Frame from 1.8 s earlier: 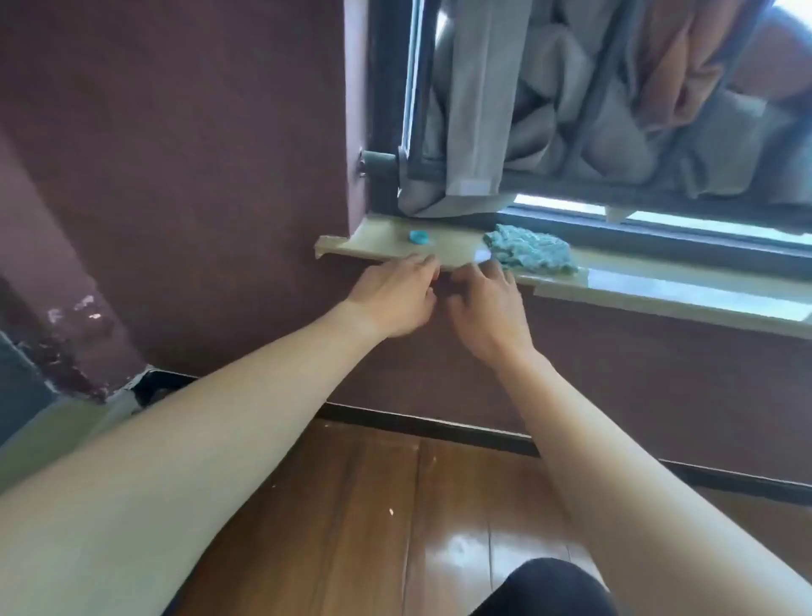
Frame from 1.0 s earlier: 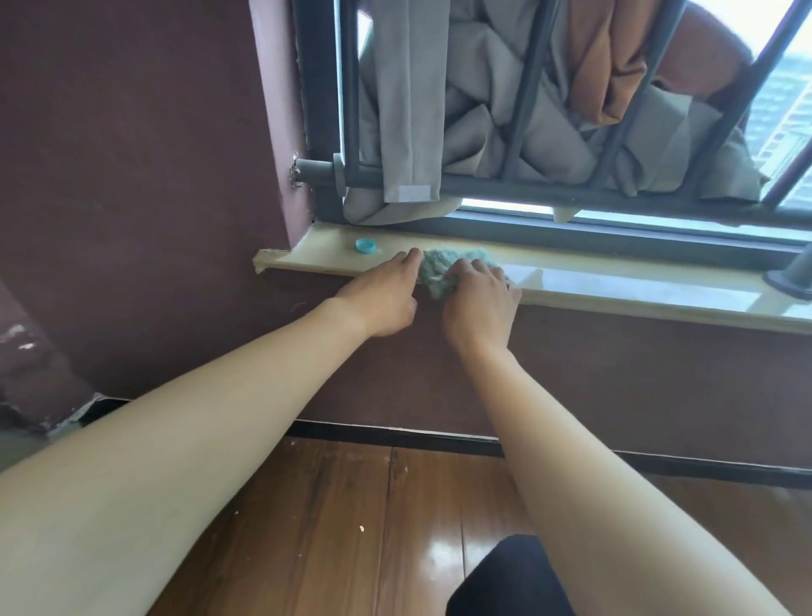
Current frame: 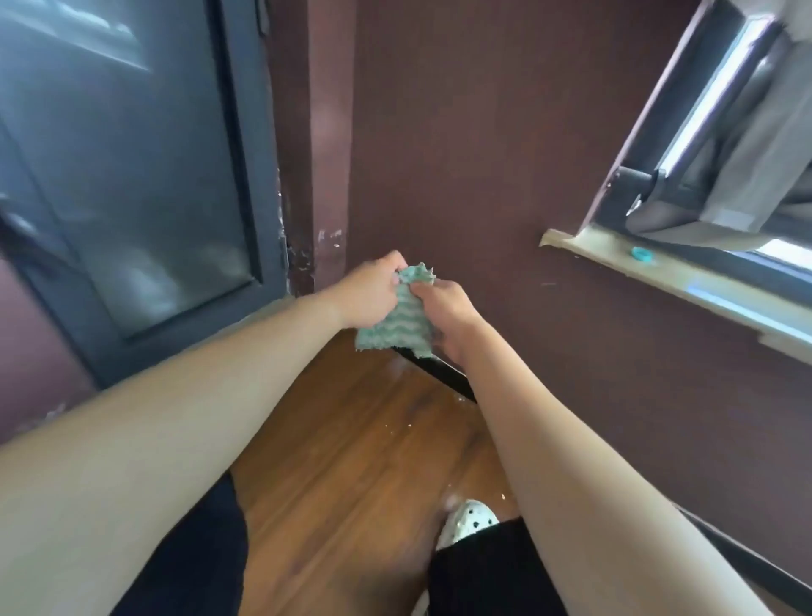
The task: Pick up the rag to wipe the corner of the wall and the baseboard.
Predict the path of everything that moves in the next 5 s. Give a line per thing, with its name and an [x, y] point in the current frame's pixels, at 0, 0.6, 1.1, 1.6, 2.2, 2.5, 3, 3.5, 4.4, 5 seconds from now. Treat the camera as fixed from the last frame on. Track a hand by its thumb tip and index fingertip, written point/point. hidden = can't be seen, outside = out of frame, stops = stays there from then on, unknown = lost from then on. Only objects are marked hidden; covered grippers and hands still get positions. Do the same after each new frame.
light green rag: [400, 315] [375, 342] [387, 290] [388, 278] [382, 289] [350, 287] [333, 278] [350, 284] [357, 302] [354, 312]
left hand: [393, 281]/[402, 279] [376, 309]/[366, 326] [372, 282]/[381, 271] [351, 284]/[338, 291] [377, 274]/[385, 281] [345, 275]/[340, 282] [332, 288]/[332, 295] [351, 292]/[353, 295] [370, 312]/[350, 307] [363, 330]/[349, 323]
right hand: [414, 291]/[403, 297] [385, 311]/[390, 318] [388, 281]/[386, 277] [397, 270]/[385, 260] [382, 270]/[372, 263] [384, 293]/[373, 289] [378, 303]/[373, 300] [369, 308]/[365, 305] [394, 328]/[386, 327] [397, 331]/[388, 331]

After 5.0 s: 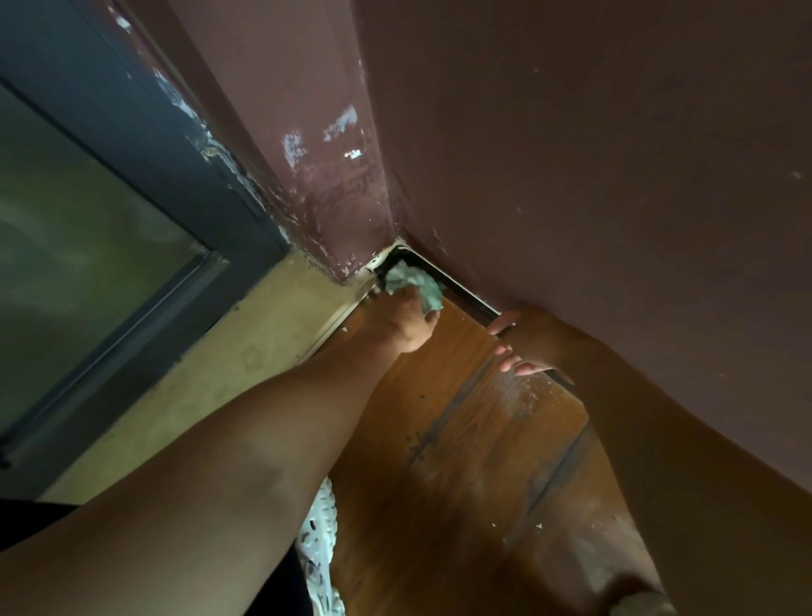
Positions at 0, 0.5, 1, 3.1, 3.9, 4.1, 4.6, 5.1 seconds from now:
light green rag: [415, 283] [419, 284] [414, 290] [430, 295] [522, 395] [480, 359] [540, 387] [559, 419]
left hand: [437, 309]/[409, 287] [423, 324]/[428, 289] [393, 321]/[397, 304] [442, 335]/[450, 303] [507, 417]/[541, 397] [468, 385]/[478, 342] [524, 414]/[543, 374] [542, 449]/[577, 429]
right hand: [510, 339]/[489, 331] [500, 339]/[478, 334] [502, 352]/[479, 344] [556, 397]/[542, 391] [578, 425]/[558, 415] [585, 429]/[557, 409] [599, 439]/[582, 431] [618, 453]/[589, 442]

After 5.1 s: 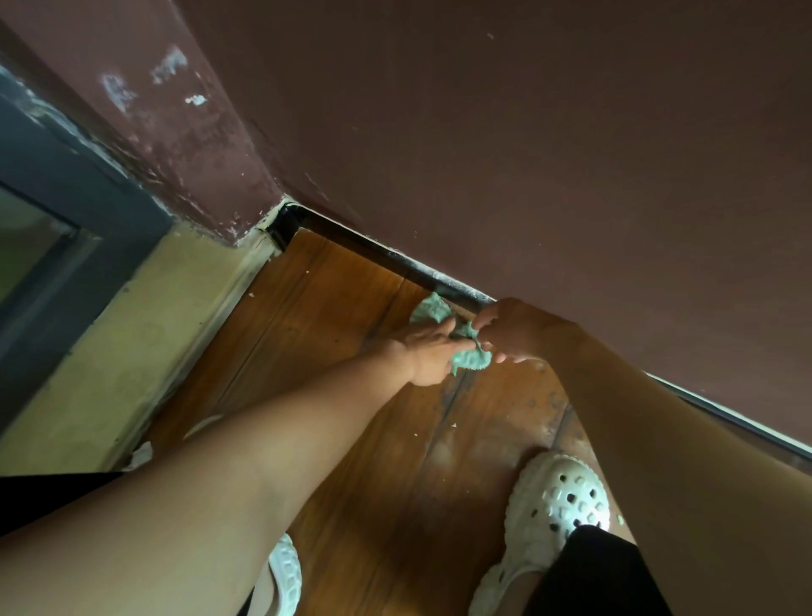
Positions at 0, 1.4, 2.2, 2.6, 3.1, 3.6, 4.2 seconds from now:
light green rag: [457, 333] [410, 302] [437, 287] [377, 242] [363, 244] [371, 248] [376, 252]
left hand: [446, 360]/[473, 338] [406, 326]/[407, 292] [436, 311]/[439, 293] [376, 254]/[373, 240] [348, 252]/[343, 242] [364, 252]/[354, 238] [361, 244]/[351, 238]
right hand: [494, 339]/[473, 338] [481, 341]/[465, 341] [444, 330]/[431, 335] [456, 335]/[442, 335] [461, 335]/[444, 335] [456, 333]/[439, 333] [455, 323]/[438, 322]

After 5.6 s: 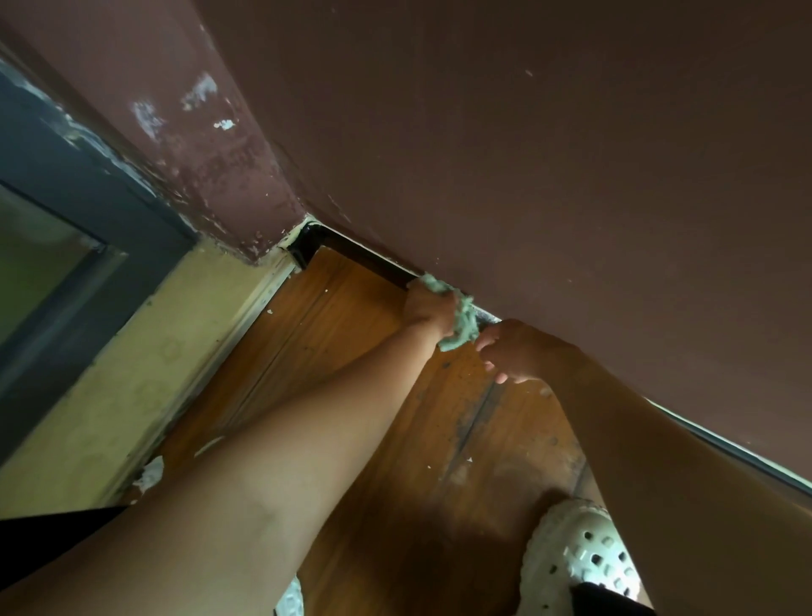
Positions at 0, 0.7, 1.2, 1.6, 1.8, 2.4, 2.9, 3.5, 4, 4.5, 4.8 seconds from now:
light green rag: hidden [477, 331] [435, 314] [492, 375] [502, 386] [527, 392] [508, 419] [495, 357] [453, 303] [451, 305] [508, 341]
right hand: [483, 352]/[477, 350] [498, 367]/[489, 361] [545, 398]/[526, 399] [517, 386]/[524, 354] [531, 370]/[530, 372] [562, 331]/[538, 341] [533, 432]/[521, 336] [513, 347]/[519, 359] [531, 365]/[540, 381] [549, 384]/[550, 396] [546, 383]/[546, 393]

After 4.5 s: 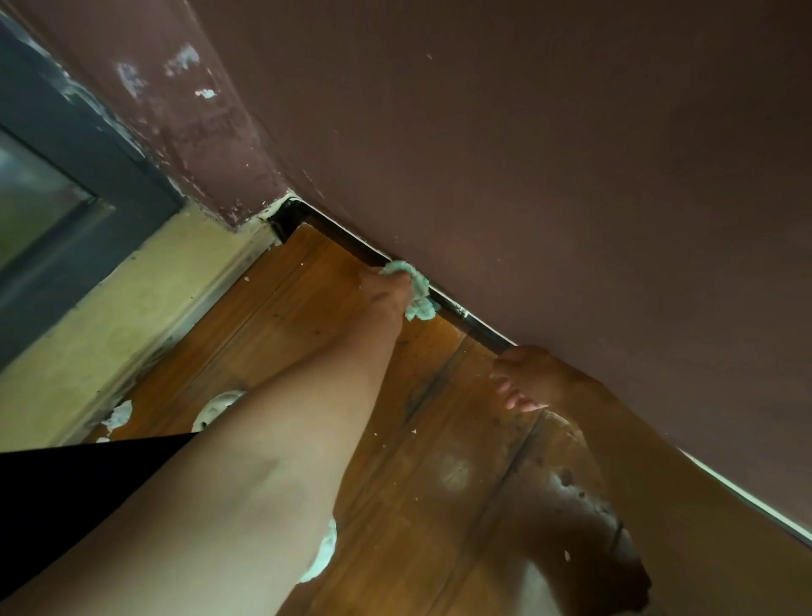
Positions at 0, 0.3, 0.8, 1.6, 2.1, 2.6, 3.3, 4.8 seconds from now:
light green rag: [414, 287] [461, 324] [465, 327] [467, 333] [475, 345] [488, 356] [479, 340] [527, 387]
left hand: [408, 277]/[388, 276] [458, 318]/[448, 310] [461, 318]/[452, 320] [457, 312]/[445, 317] [458, 325]/[450, 325] [480, 341]/[474, 338] [476, 337]/[463, 329] [529, 411]/[527, 391]
right hand: [490, 364]/[490, 375] [487, 363]/[486, 372] [501, 377]/[495, 385] [512, 386]/[511, 395] [513, 383]/[512, 390] [525, 398]/[524, 406] [553, 435]/[557, 444] [580, 421]/[578, 428]

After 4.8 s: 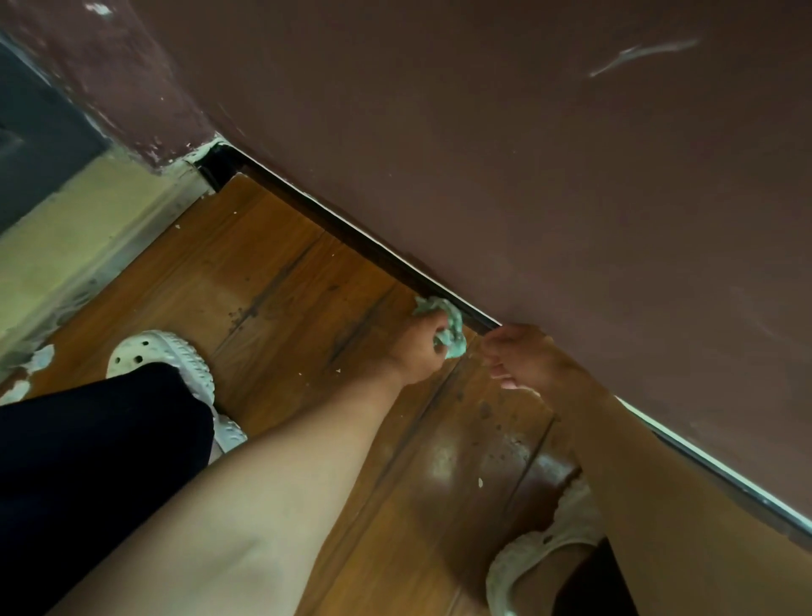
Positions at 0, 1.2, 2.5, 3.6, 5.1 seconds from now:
light green rag: [447, 324] [420, 308] [442, 332] [497, 420] hidden
left hand: [447, 346]/[447, 328] [405, 334]/[414, 299] [422, 350]/[423, 307] [493, 404]/[506, 368] unknown
right hand: [487, 347]/[481, 352] [465, 354]/[458, 357] [493, 382]/[489, 387] [529, 419]/[516, 405] [538, 393]/[532, 391]

